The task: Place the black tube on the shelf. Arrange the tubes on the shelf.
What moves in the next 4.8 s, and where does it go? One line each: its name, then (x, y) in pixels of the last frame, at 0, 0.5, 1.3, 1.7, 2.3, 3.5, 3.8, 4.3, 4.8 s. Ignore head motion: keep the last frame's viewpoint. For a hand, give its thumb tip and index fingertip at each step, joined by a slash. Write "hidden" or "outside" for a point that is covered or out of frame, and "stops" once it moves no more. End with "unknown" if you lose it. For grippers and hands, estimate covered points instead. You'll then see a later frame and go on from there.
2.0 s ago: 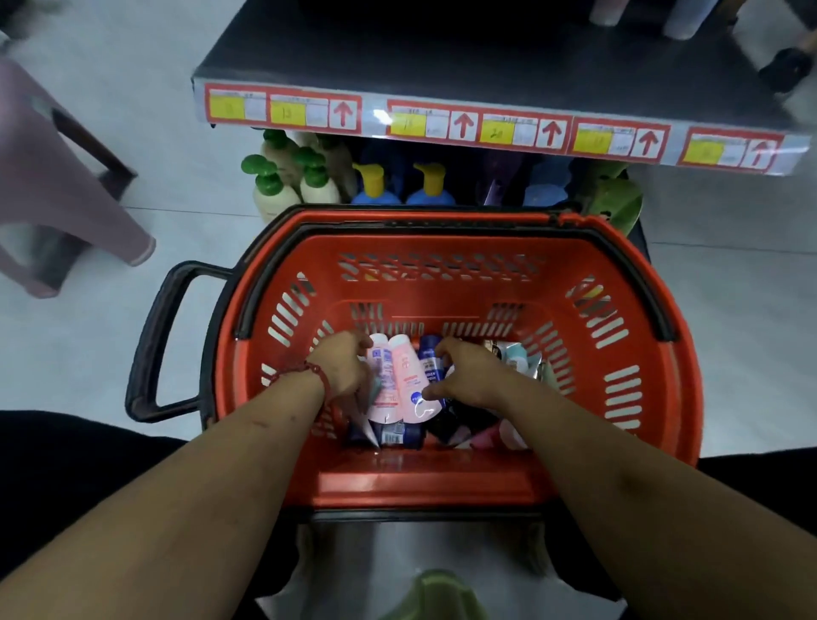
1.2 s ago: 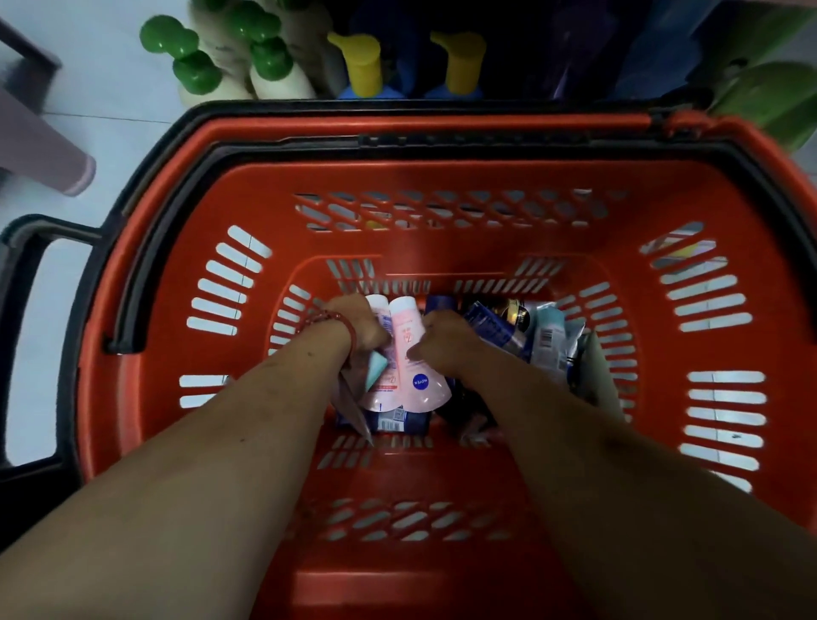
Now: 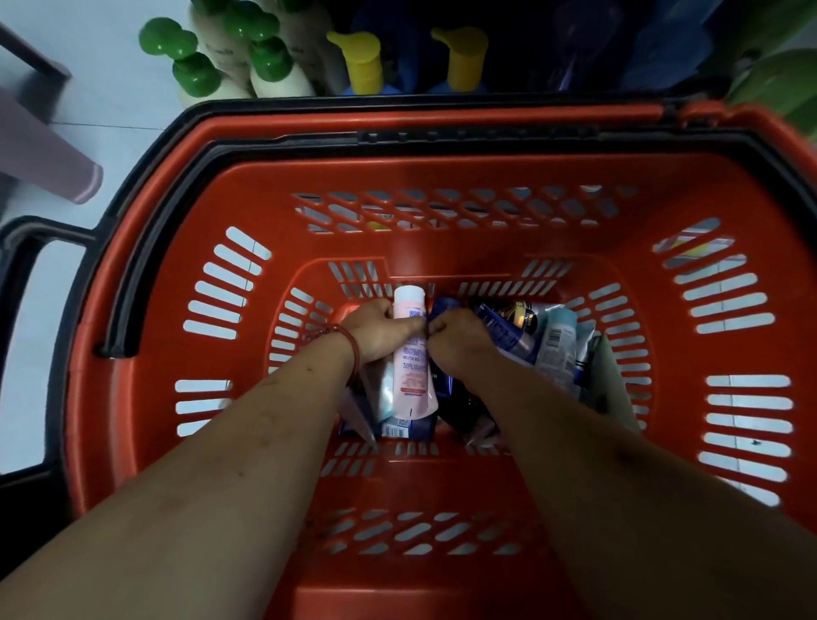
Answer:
pink Nivea tube: (410, 354) (383, 351) (340, 297) hidden hidden hidden hidden hidden hidden
pink Nivea tube: (430, 384) (414, 357) (511, 327) hidden hidden hidden hidden outside hidden
left hand: (423, 320)/(409, 321) (399, 319)/(399, 327) (418, 239)/(401, 276) unknown
right hand: (431, 334)/(429, 336) (416, 350)/(418, 340) (474, 270)/(466, 292) unknown

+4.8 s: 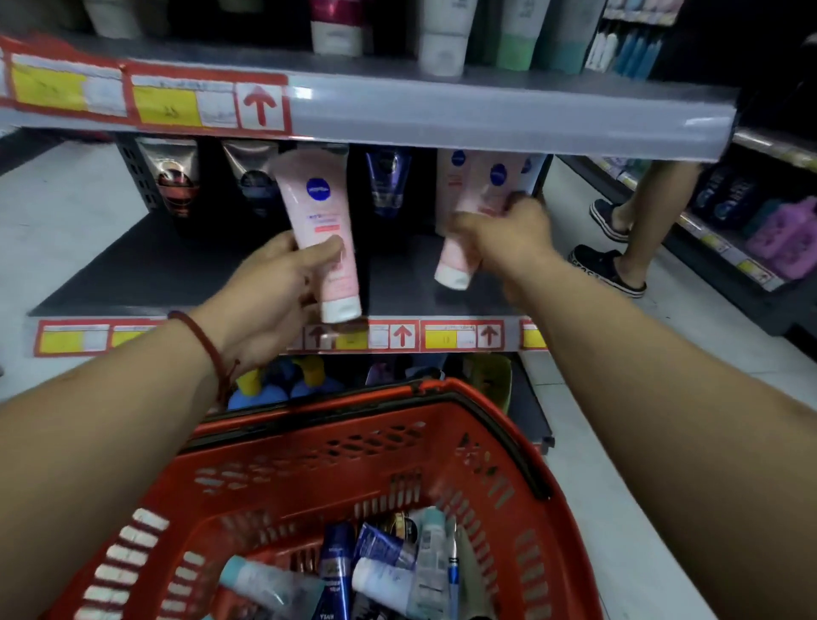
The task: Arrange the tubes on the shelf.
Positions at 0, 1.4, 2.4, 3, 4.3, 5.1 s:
pink Nivea tube: (322, 233) (457, 207) (464, 222) stops
pink Nivea tube: (476, 217) (471, 145) hidden hidden hidden hidden
white tube with teal cap: outside outside outside outside outside (197, 566)
white tube with teal cap: (272, 588) (272, 588) (272, 588) (272, 588) (249, 578) (292, 547)
left hand: (341, 245)/(345, 238) (459, 230)/(452, 211) (381, 309)/(361, 253) outside/(239, 542) outside (189, 577)/(164, 568)
right hand: (439, 221)/(466, 210) (502, 249)/(504, 239) (442, 305)/(452, 253) outside/(355, 510) (266, 604)/(282, 566) (300, 517)/(305, 528)

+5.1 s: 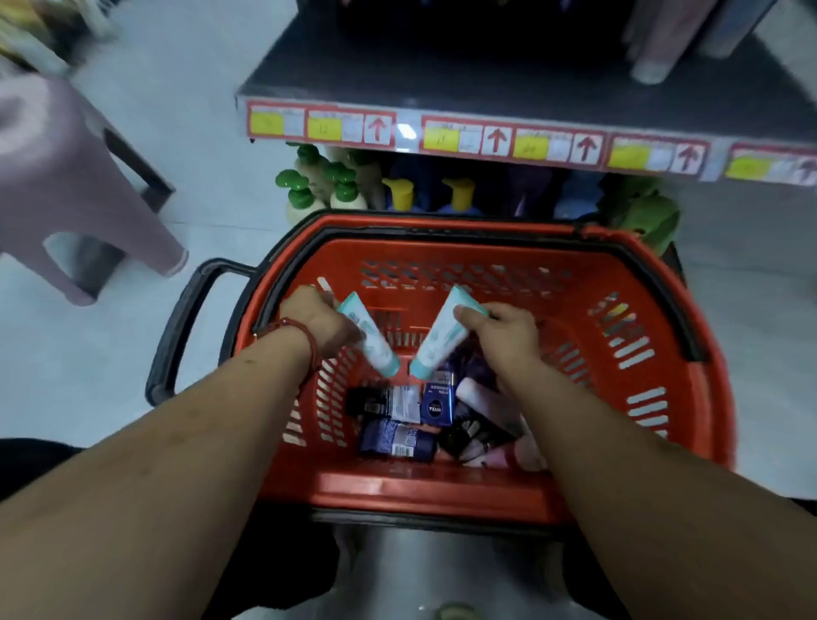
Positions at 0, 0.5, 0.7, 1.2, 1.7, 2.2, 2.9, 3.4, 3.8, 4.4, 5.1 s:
white tube with teal cap: (368, 335) (414, 226) (459, 233) (586, 31) outside outside outside outside stops
white tube with teal cap: (447, 332) (605, 282) (676, 261) outside hidden outside outside stops
left hand: (370, 336)/(349, 328) (415, 89)/(453, 168) (482, 143)/(505, 180) outside unknown
right hand: (455, 310)/(460, 319) (639, 206)/(593, 223) (706, 220)/(664, 206) outside unknown

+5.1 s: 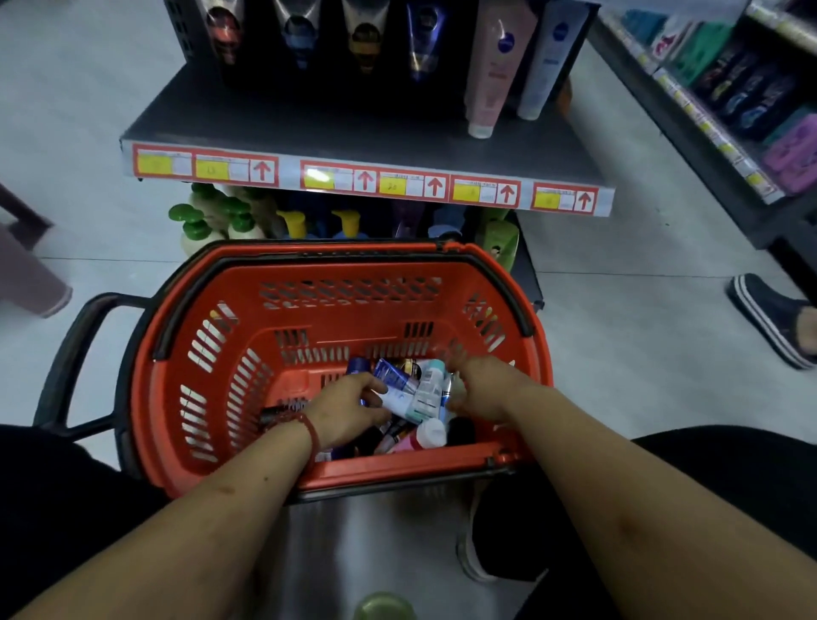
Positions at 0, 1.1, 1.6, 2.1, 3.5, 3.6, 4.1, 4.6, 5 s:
white tube with teal cap: (429, 389) (421, 385) (410, 361) (418, 359) (568, 77) (607, 44) outside outside outside
light blue Nivea tube: (401, 403) (401, 403) (410, 397) (424, 415) outside outside outside outside outside
left hand: (385, 416)/(383, 395) (409, 383)/(410, 391) (380, 353)/(388, 365) (403, 433)/(408, 402) (500, 36)/(506, 1) (523, 18)/outside outside outside outside
right hand: (448, 403)/(448, 367) (431, 392)/(423, 367) (416, 364)/(417, 356) (420, 353)/(422, 355) (571, 29)/(571, 37) outside/(611, 1) outside outside outside

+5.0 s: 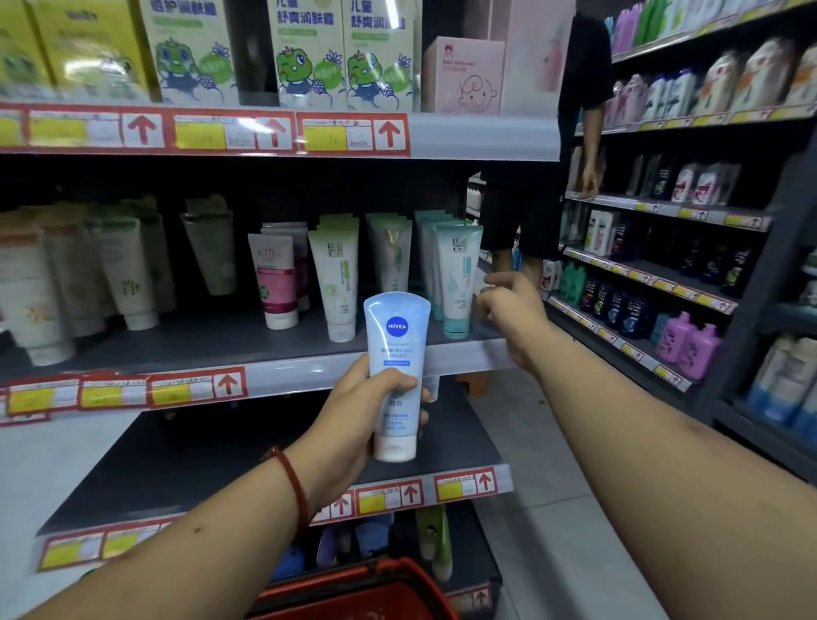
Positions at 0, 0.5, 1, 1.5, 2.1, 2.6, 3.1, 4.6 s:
light blue Nivea tube: (397, 376) (417, 469) (436, 404) (434, 385) (431, 391) stops
left hand: (411, 382)/(415, 361) (418, 474)/(429, 455) (423, 419)/(422, 399) (424, 430)/(415, 395) (365, 567)/(361, 505) outside outside outside
right hand: (478, 309)/(480, 284) (435, 453)/(432, 453) (441, 410)/(440, 397) (437, 405)/(438, 392) (399, 545)/(408, 486) outside outside outside

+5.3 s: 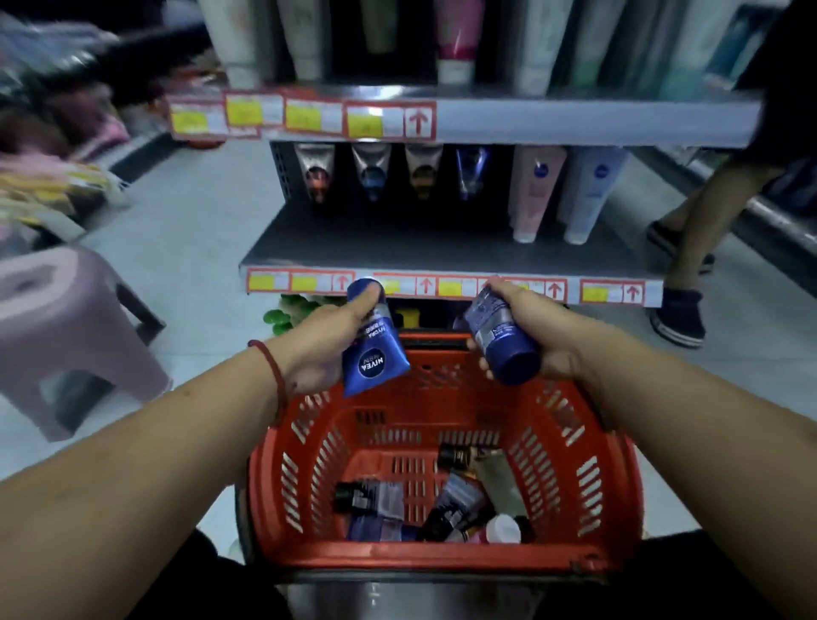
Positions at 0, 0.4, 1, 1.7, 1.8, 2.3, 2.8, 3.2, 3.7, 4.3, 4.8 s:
dark blue Nivea Men tube: (371, 339) (342, 293) (318, 252) (355, 236) (360, 238) (361, 236) (361, 237) (358, 219) (363, 204) (394, 209) (447, 183)
dark blue Nivea Men tube: (500, 335) (482, 277) (458, 259) (461, 256) (456, 255) (462, 235) (467, 247) (473, 215) (480, 177) (450, 176) hidden
left hand: (382, 287)/(380, 318) (337, 244)/(342, 265) (321, 250)/(323, 253) (358, 242)/(378, 255) (364, 243)/(383, 253) (368, 243)/(379, 253) (370, 244)/(376, 252) (375, 233)/(366, 236) (385, 219)/(385, 219) (399, 236)/(401, 224) (450, 204)/(449, 190)
right hand: (483, 280)/(471, 316) (478, 256)/(467, 264) (466, 265)/(459, 269) (444, 260)/(455, 241) (448, 241)/(451, 239) (473, 227)/(487, 230) (454, 250)/(454, 260) (453, 248)/(472, 228) (453, 214)/(477, 205) (413, 219)/(411, 225) (452, 190)/(455, 176)

